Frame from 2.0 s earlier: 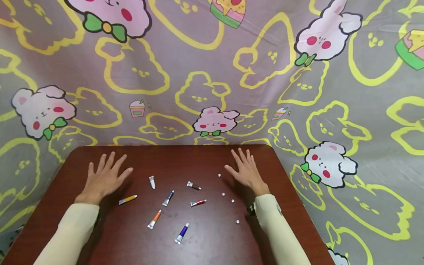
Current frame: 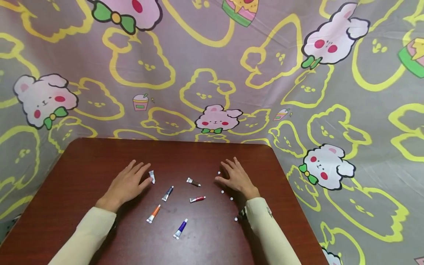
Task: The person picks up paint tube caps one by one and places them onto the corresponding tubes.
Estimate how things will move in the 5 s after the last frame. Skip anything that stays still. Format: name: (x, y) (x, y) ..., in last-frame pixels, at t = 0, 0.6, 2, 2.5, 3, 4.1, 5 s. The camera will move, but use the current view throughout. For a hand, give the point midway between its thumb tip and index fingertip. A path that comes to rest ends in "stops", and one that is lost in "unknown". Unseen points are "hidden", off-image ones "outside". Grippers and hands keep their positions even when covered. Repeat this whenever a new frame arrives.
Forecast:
left hand: (149, 173) (156, 177) (165, 190) (167, 194) (167, 195) (171, 191) (173, 190)

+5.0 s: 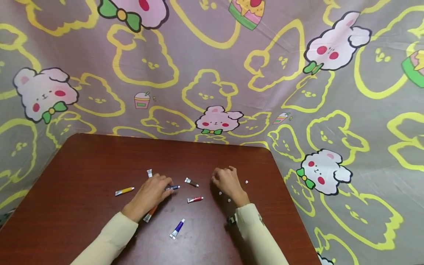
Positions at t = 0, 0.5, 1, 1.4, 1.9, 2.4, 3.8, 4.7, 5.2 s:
dark blue paint tube: (173, 188) (176, 188) (179, 188) (181, 188) (183, 188) (183, 189) stops
small white cap: hidden (212, 179) (209, 181) (207, 183) (204, 185) (200, 187) (191, 191) stops
left hand: (171, 190) (175, 189) (177, 189) (179, 190) (181, 190) (182, 191) (183, 193) stops
right hand: (213, 178) (212, 180) (209, 182) (206, 185) (204, 187) (199, 189) (190, 193) (190, 191) (190, 188)

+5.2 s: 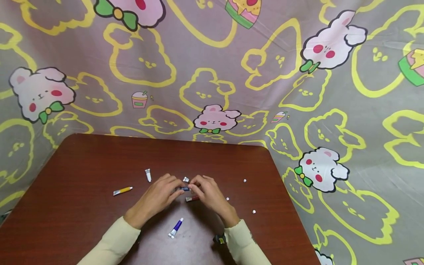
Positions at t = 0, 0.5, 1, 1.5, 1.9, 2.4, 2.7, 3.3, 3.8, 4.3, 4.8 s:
dark blue paint tube: (184, 189) (184, 187) (184, 187) (186, 187) (186, 187) (185, 188) (185, 189) (184, 194) (181, 201) (178, 208) (178, 209)
small white cap: (190, 188) (190, 187) (191, 187) (192, 187) (192, 187) (191, 188) (191, 190) (191, 195) (188, 202) (184, 208) (184, 211)
left hand: (183, 190) (182, 189) (183, 189) (184, 189) (184, 188) (184, 189) (184, 191) (183, 196) (180, 202) (177, 209) (176, 211)
right hand: (188, 188) (189, 189) (190, 189) (189, 188) (190, 189) (190, 190) (191, 191) (195, 188) (200, 189) (204, 190) (205, 191)

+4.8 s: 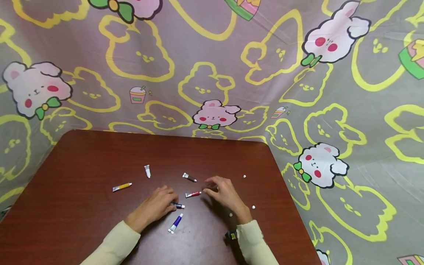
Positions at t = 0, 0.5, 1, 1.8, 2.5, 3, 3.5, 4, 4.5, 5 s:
left hand: (176, 207) (176, 206) (176, 206) (182, 197) (186, 193) (189, 194) stops
right hand: (204, 187) (206, 187) (209, 188) (214, 188) (218, 186) stops

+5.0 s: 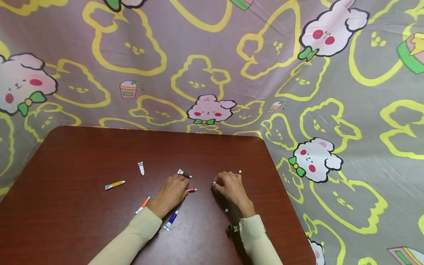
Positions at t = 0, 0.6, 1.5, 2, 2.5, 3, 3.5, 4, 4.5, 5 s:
small white cap: (214, 183) (212, 183) (207, 185) (205, 187) (202, 187) (200, 186) stops
right hand: (214, 184) (213, 184) (207, 187) (204, 188) (201, 189) (199, 188) (200, 188) (199, 188) (203, 187) (200, 183)

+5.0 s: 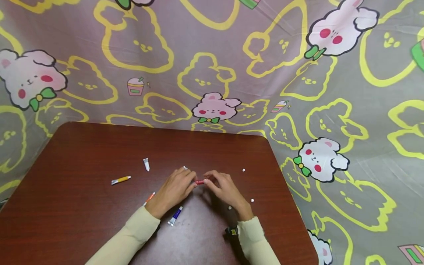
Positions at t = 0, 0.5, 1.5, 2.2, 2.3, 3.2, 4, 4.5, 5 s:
red paint tube: (199, 182) (199, 182) (200, 183) (200, 183) (200, 183) (200, 183) (199, 183) (189, 178) (178, 178)
small white cap: (205, 181) (205, 181) (206, 182) (206, 182) (206, 182) (206, 183) (205, 183) (195, 178) (184, 178)
left hand: (195, 183) (195, 184) (195, 184) (195, 184) (195, 184) (195, 185) (195, 185) (185, 179) (174, 179)
right hand: (204, 180) (205, 184) (205, 184) (206, 185) (205, 185) (205, 185) (204, 187) (207, 189) (212, 192)

